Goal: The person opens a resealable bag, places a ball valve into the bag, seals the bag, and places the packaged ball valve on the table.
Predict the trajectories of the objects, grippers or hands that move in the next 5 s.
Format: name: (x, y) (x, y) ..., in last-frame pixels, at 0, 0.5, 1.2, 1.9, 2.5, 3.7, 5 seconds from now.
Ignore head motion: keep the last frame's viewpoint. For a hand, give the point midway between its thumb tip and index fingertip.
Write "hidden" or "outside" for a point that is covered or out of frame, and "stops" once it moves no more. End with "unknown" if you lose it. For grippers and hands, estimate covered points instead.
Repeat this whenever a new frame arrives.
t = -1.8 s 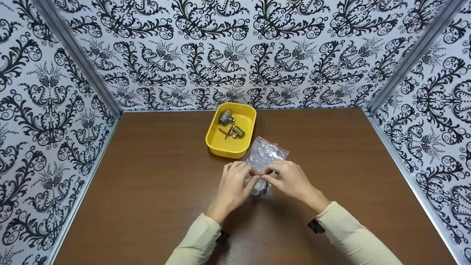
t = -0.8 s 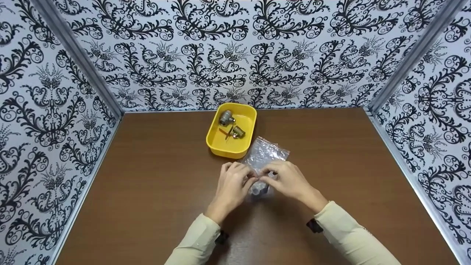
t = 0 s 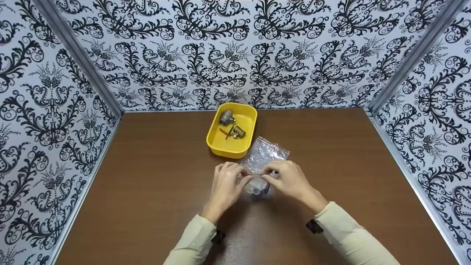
left hand: (253, 178) (249, 178) (246, 179) (252, 179) (247, 178) (237, 177) (236, 177)
right hand: (263, 178) (263, 177) (264, 178) (264, 177) (265, 177) (266, 177) (265, 187)

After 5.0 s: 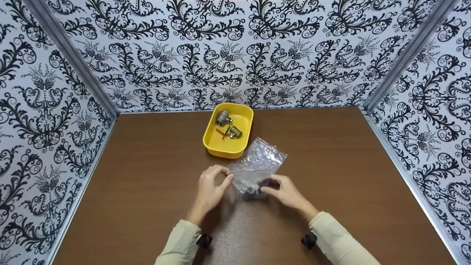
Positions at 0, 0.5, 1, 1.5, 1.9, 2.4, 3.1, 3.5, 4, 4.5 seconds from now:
clear zip bag containing a blue-handled ball valve: (252, 185) (255, 185) (291, 174) (310, 171) (317, 167) stops
clear resealable plastic bag: (258, 163) (258, 163) (258, 163) (258, 163) (258, 163) (258, 163) (258, 163) (258, 163) (258, 163) (243, 168)
left hand: (233, 177) (232, 176) (227, 182) (226, 184) (226, 185) (226, 187) (224, 189) (225, 189) (228, 186) (231, 184)
right hand: (262, 187) (270, 179) (302, 171) (322, 170) (329, 166) (332, 165) (337, 156) (313, 147) (282, 155) (280, 159)

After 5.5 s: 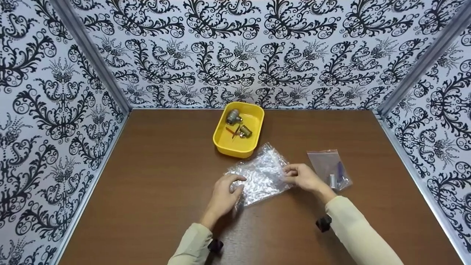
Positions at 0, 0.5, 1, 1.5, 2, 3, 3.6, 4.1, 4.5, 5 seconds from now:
clear resealable plastic bag: (258, 181) (246, 177) (240, 182) (238, 180) (238, 180) (240, 178) (243, 181) stops
left hand: (246, 185) (259, 191) (267, 196) (265, 192) (261, 194) (260, 192) (261, 196) (260, 185) (257, 177) (247, 177)
right hand: (284, 178) (273, 193) (265, 193) (262, 192) (261, 194) (266, 194) (269, 179) stops

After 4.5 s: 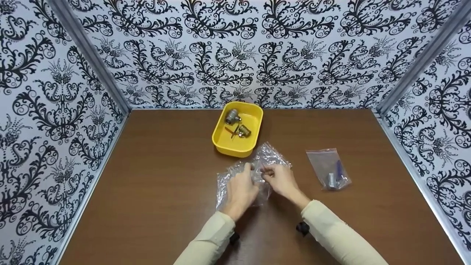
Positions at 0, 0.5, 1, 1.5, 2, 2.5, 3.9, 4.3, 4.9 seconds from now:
clear resealable plastic bag: (241, 185) (241, 183) (227, 181) (218, 182) stops
brass ball valve with red handle: (243, 132) (243, 132) (243, 132) (243, 132) (245, 131) (251, 133) (246, 146) (245, 148) (242, 147)
left hand: (255, 176) (246, 177) (240, 175) (233, 173) stops
right hand: (264, 175) (264, 178) (253, 158) (245, 151) (251, 153) (259, 153) (251, 147) (249, 151) (241, 149)

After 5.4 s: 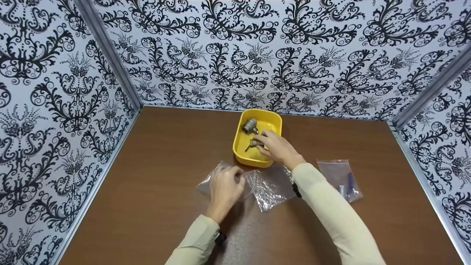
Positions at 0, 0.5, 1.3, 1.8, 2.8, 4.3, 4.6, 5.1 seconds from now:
clear resealable plastic bag: (225, 183) (230, 184) (231, 183) (230, 185) (225, 188) (239, 191) (242, 192) (250, 193)
brass ball valve with red handle: (257, 143) (264, 162) (257, 180) (257, 181) (255, 180) (240, 195) (246, 203) (253, 206)
left hand: (243, 177) (245, 175) (249, 175) (252, 176) (253, 176) (234, 163) (235, 159) (242, 168)
right hand: (255, 145) (263, 166) (255, 188) (254, 187) (247, 194) (248, 181) (252, 183) (263, 188)

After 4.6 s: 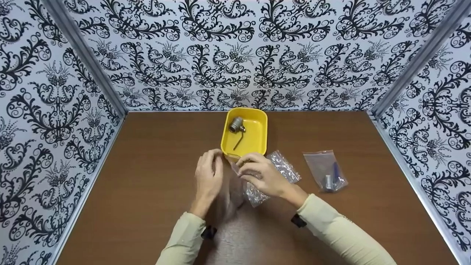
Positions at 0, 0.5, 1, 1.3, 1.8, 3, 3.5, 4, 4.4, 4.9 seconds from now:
clear resealable plastic bag: (231, 188) (240, 189) (249, 189) (249, 185) (247, 188) (247, 188) (248, 188) stops
left hand: (222, 157) (231, 165) (231, 170) (235, 170) (242, 172) (242, 174) (242, 172) (246, 173) stops
right hand: (240, 178) (251, 182) (269, 178) (271, 172) (243, 171) (244, 173) (248, 172) (249, 173) stops

